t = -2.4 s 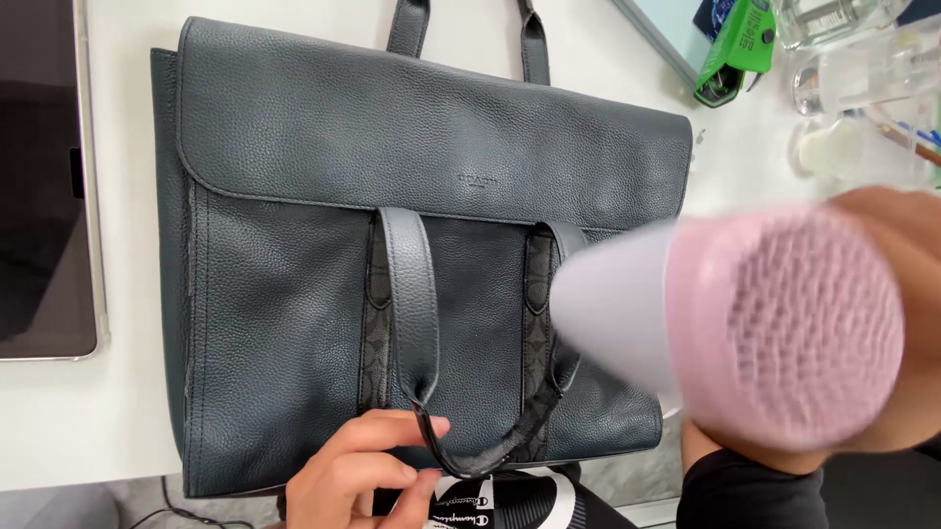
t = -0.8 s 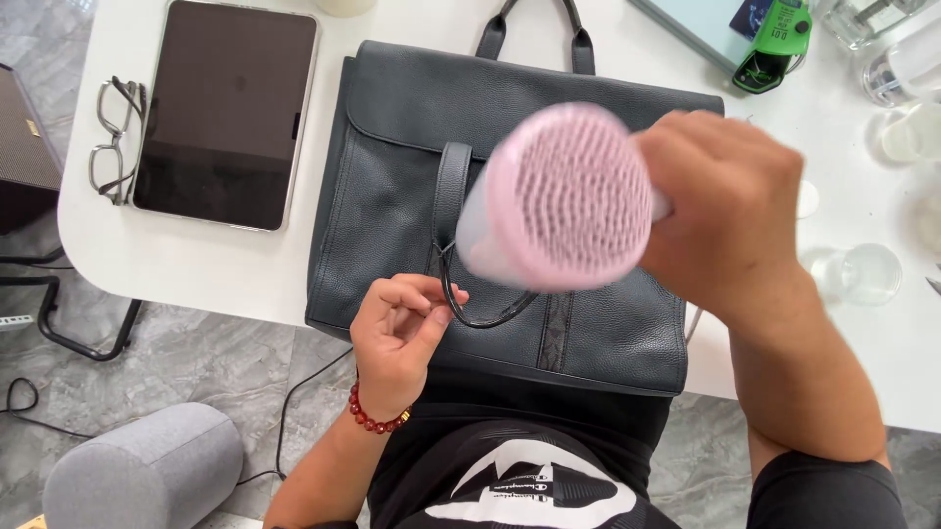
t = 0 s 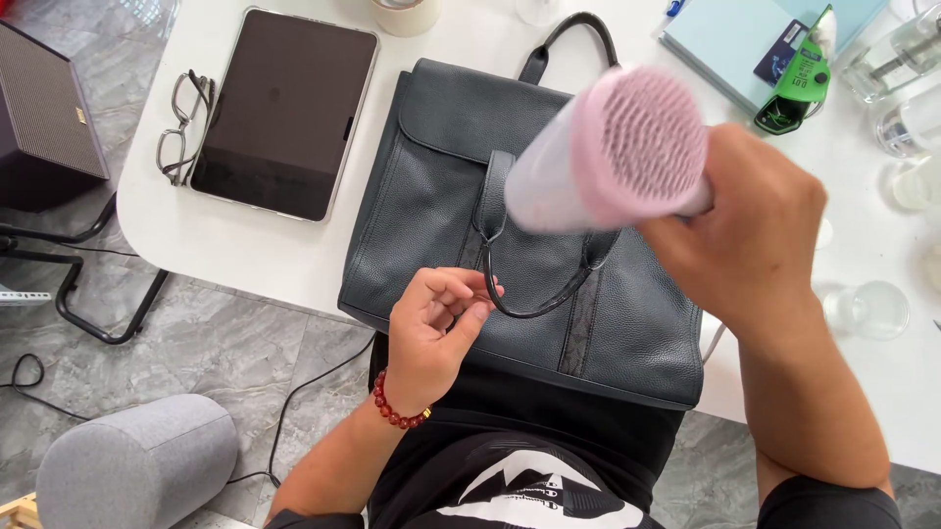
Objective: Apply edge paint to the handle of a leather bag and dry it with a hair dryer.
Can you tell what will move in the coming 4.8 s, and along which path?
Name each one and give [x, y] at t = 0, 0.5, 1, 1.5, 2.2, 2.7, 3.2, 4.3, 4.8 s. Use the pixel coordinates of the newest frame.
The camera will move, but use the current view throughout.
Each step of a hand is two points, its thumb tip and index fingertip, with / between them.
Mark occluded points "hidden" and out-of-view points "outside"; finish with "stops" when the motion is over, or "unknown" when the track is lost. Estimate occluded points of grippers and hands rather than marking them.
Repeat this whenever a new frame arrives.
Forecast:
pink and white hair dryer: [610, 154] [663, 138] [612, 161] [619, 202] [613, 282] [687, 325] [649, 379] [717, 367] [652, 387]
dark leather bag handle: [526, 313] [549, 301] [556, 303] [539, 301] [498, 255] [522, 306] stops
left hand: [482, 306]/[471, 294] [487, 277]/[480, 263] [490, 281]/[484, 252] [481, 276]/[483, 245] [484, 292]/[484, 247] [427, 330]/[426, 325] [290, 266]/[288, 271] [321, 231]/[308, 216] [318, 223]/[314, 219]
right hand: [625, 172]/[671, 170] [654, 169]/[682, 129] [620, 170]/[633, 117] [622, 200]/[637, 162] [625, 222]/[655, 212] [711, 299]/[741, 305] [684, 344]/[704, 343] [688, 365]/[728, 351] [660, 367]/[699, 354]

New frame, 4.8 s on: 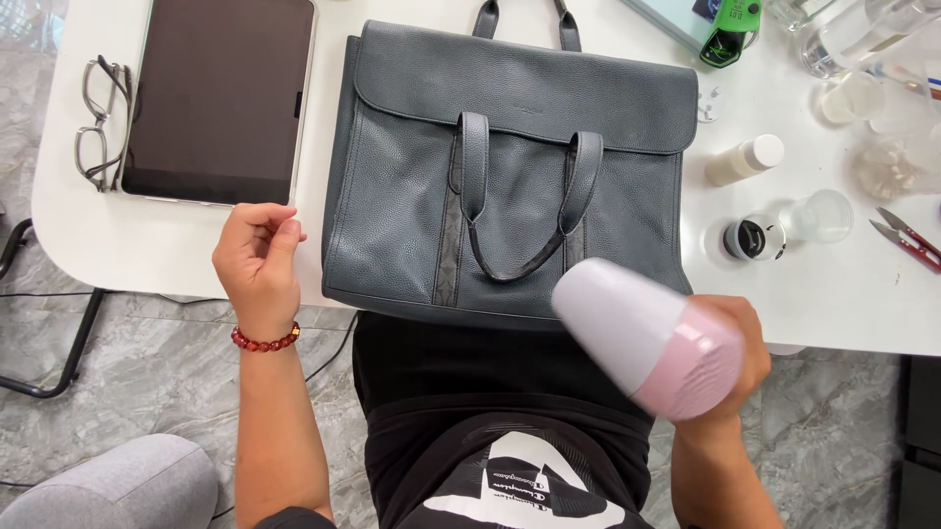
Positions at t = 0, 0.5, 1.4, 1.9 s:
pink and white hair dryer: [647, 338] [573, 302] [584, 316] [696, 218]
dark leather bag handle: [507, 276] [507, 276] [507, 276] [546, 275]
left hand: [294, 218]/[288, 214] [293, 221]/[287, 207] [348, 226]/[337, 201] [478, 178]/[473, 136]
right hand: [653, 318]/[688, 301] [591, 304]/[621, 275] [619, 306]/[634, 267] [698, 239]/[734, 199]

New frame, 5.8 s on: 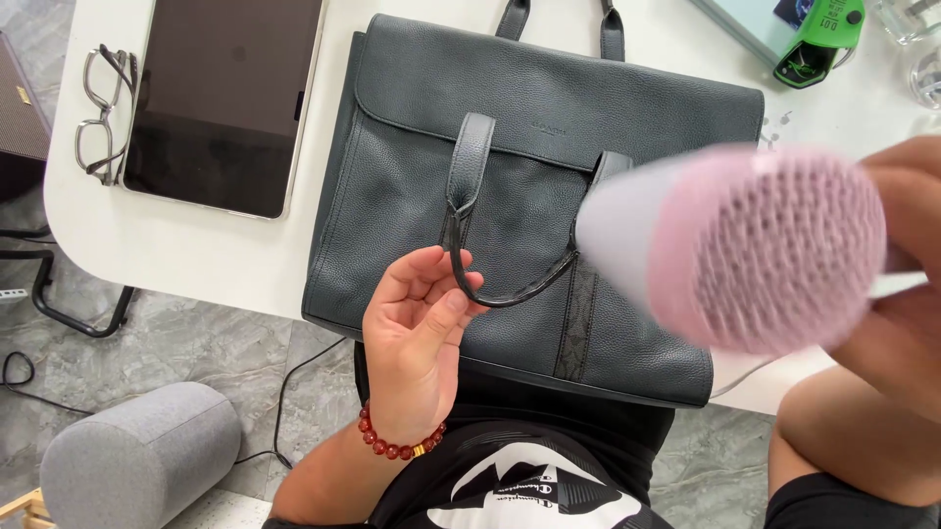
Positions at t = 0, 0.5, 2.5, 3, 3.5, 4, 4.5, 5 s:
pink and white hair dryer: [735, 247] [641, 311] hidden hidden [815, 151] [782, 108] [696, 229] [601, 180]
dark leather bag handle: [503, 301] [491, 299] [537, 235] [537, 230] [533, 237] [526, 241] [511, 272] [517, 283]
left hand: [456, 295]/[442, 254] [450, 295]/[438, 245] [486, 263]/[474, 210] [486, 264]/[472, 204] [485, 271]/[471, 206] [474, 270]/[460, 210] [462, 271]/[455, 225] [470, 276]/[461, 233]
right hand: [737, 296]/[784, 194] [687, 319]/[700, 232] unknown

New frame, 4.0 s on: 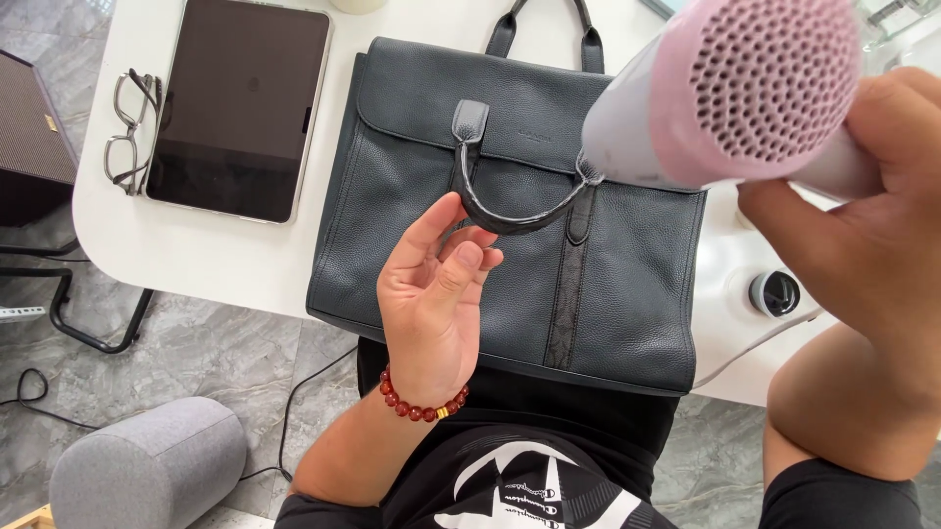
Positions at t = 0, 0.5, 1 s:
pink and white hair dryer: [728, 96] [659, 199] [574, 158]
dark leather bag handle: [515, 225] [503, 256] [510, 267]
left hand: [469, 251]/[456, 199] [458, 255]/[451, 214] [466, 261]/[458, 223]
right hand: [736, 174]/[785, 141] [685, 246]/[728, 179] [602, 194]/[646, 145]

